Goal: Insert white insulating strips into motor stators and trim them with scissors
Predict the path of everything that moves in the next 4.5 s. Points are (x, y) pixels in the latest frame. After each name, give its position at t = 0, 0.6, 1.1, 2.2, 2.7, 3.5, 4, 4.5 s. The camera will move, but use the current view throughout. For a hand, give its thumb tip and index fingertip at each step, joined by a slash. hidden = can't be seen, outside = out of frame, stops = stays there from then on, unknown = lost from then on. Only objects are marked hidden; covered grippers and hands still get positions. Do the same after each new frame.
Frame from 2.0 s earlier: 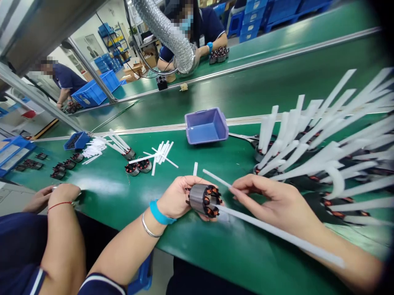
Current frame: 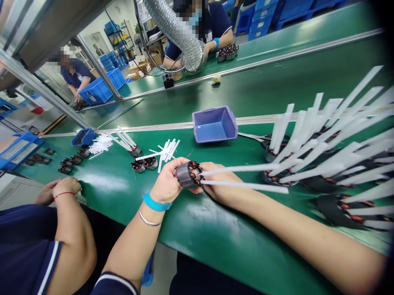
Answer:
steel motor stator with copper windings: (189, 175) (219, 198) (229, 200) (231, 212) (206, 195) (221, 197) (231, 206) (234, 223)
white insulating strip: (246, 186) (284, 231) (282, 233) (270, 241) (270, 211) (300, 235) hidden hidden
white insulating strip: (240, 169) (292, 224) hidden (258, 230) (257, 195) (301, 221) hidden hidden
white insulating strip: (223, 179) (261, 195) (251, 197) (249, 197) (241, 185) hidden hidden hidden
white insulating strip: hidden hidden hidden hidden (190, 159) (265, 202) (212, 196) (278, 233)
left hand: (201, 175)/(191, 169) (224, 202)/(224, 187) (228, 197)/(226, 189) (223, 213)/(223, 197) (217, 196)/(213, 179) (224, 198)/(227, 185) (229, 207)/(235, 193) (229, 219)/(239, 213)
right hand: (201, 180)/(195, 180) (241, 197)/(248, 201) (231, 200)/(238, 197) (228, 173)/(233, 188) (203, 175)/(205, 179) (263, 203)/(259, 209) (237, 202)/(245, 211) (233, 189)/(231, 197)

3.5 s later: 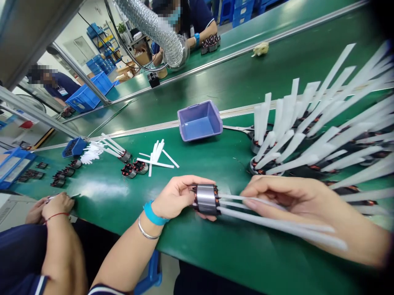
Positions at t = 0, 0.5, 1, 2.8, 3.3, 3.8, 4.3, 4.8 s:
steel motor stator with copper windings: (206, 199) (221, 207) (232, 225) (228, 206) (244, 213) (243, 226) (204, 203) (204, 198)
white insulating strip: (249, 199) (201, 197) (261, 232) hidden hidden hidden hidden hidden
white insulating strip: (171, 158) (171, 158) (171, 158) (205, 197) (217, 203) hidden hidden hidden
white insulating strip: (157, 163) (157, 163) (157, 163) (157, 163) (157, 163) (158, 166) (180, 176) (276, 200)
left hand: (208, 200)/(213, 185) (216, 207)/(222, 191) (215, 221)/(225, 213) (216, 211)/(224, 193) (217, 214)/(228, 200) (217, 226)/(227, 211) (208, 210)/(203, 192) (210, 198)/(216, 187)
right hand: (245, 202)/(244, 207) (221, 203)/(232, 211) (217, 189)/(218, 196) (223, 211)/(235, 210) (231, 207)/(255, 217) (163, 171)/(165, 166) (195, 182)/(197, 185) (255, 204)/(262, 208)

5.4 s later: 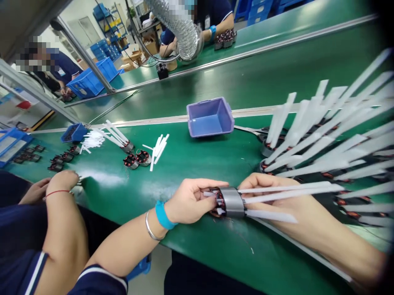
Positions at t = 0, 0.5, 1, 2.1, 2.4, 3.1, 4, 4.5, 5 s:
steel motor stator with copper windings: (229, 202) (242, 212) (211, 192) (247, 153) stops
steel motor stator with copper windings: (143, 158) (143, 158) (143, 158) (143, 161) (141, 182) (181, 157) (232, 201) (233, 205) (216, 195)
white insulating strip: (209, 194) (212, 203) hidden hidden hidden hidden hidden hidden hidden
white insulating strip: hidden hidden hidden hidden (167, 159) (207, 180) (213, 191) (213, 194) (256, 194)
white insulating strip: hidden hidden hidden hidden (172, 152) (212, 182) (267, 205) (264, 195) (280, 190)
left hand: (223, 207)/(231, 187) (221, 211)/(226, 202) (218, 201)/(215, 192) (146, 166)/(142, 159) (148, 183)/(148, 182) (167, 140)/(183, 154) (229, 204)/(229, 185) (227, 205)/(228, 195) (219, 198)/(220, 187)

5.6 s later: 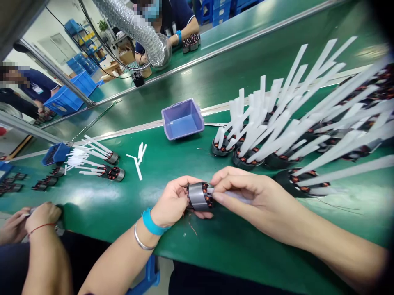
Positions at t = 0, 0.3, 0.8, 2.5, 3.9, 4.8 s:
steel motor stator with copper windings: (200, 197) (207, 197) (213, 201) (188, 214) (211, 208) (182, 191)
white insulating strip: (237, 197) hidden hidden (219, 238) hidden (215, 196)
white insulating strip: (228, 193) (232, 194) (196, 195) (224, 219) hidden hidden
white insulating strip: (138, 169) (138, 169) (138, 169) (160, 186) (191, 201) (212, 186)
left hand: (206, 197)/(203, 184) (201, 208)/(210, 182) (204, 202)/(209, 194) (186, 224)/(195, 201) (202, 210)/(210, 198) (191, 190)/(188, 181)
right hand: (213, 193)/(218, 204) (213, 193)/(221, 200) (207, 199)/(213, 196) (164, 183)/(167, 188) (203, 201)/(227, 212) (209, 195)/(212, 198)

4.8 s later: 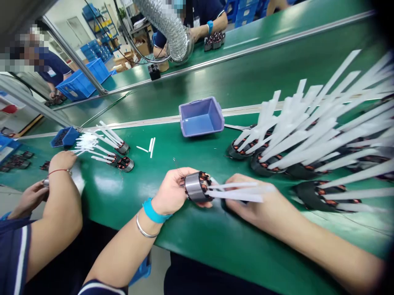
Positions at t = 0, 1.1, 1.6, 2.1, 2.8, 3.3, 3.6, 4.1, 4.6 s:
steel motor stator with copper windings: (199, 187) (226, 207) (219, 229) (211, 222) (202, 200) (210, 200) (215, 203) (220, 196) (223, 202)
white insulating strip: (237, 196) (275, 235) hidden hidden (258, 219) hidden hidden hidden hidden
white insulating strip: (150, 145) (150, 145) (150, 145) (146, 146) (209, 167) (257, 196) (257, 198) (249, 191) (206, 194)
white insulating strip: (153, 148) (153, 148) (153, 148) hidden hidden (285, 199) (277, 203) hidden hidden
short white insulating strip: (143, 149) (143, 149) (143, 149) (144, 146) (167, 154) (189, 161) stops
left hand: (212, 187)/(205, 178) (217, 210)/(221, 199) (214, 232)/(221, 216) (207, 226)/(215, 211) (214, 204)/(198, 164) (224, 203)/(212, 183) (222, 205)/(222, 191) (219, 209)/(216, 184) (215, 204)/(221, 192)
right hand: (223, 195)/(225, 198) (220, 201)/(243, 215) (191, 169)/(185, 166) (148, 161)/(147, 155) (211, 172)/(210, 175) (263, 202)/(256, 204) (251, 203)/(251, 203) (230, 195)/(234, 195) (224, 205)/(228, 202)

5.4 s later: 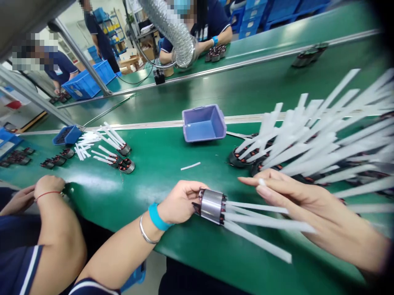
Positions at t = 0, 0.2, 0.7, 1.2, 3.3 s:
steel motor stator with copper windings: (212, 206) (209, 206) (223, 205) (223, 214) (256, 185)
white insulating strip: (262, 183) (264, 198) (277, 201) (204, 204) hidden
left hand: (223, 213)/(216, 200) (226, 212)/(218, 201) (225, 218)/(228, 195) (212, 215)/(222, 203) (200, 184)/(195, 177)
right hand: (256, 189)/(251, 204) (263, 203)/(246, 202) (241, 206)/(242, 212) (227, 216)/(234, 218) unknown

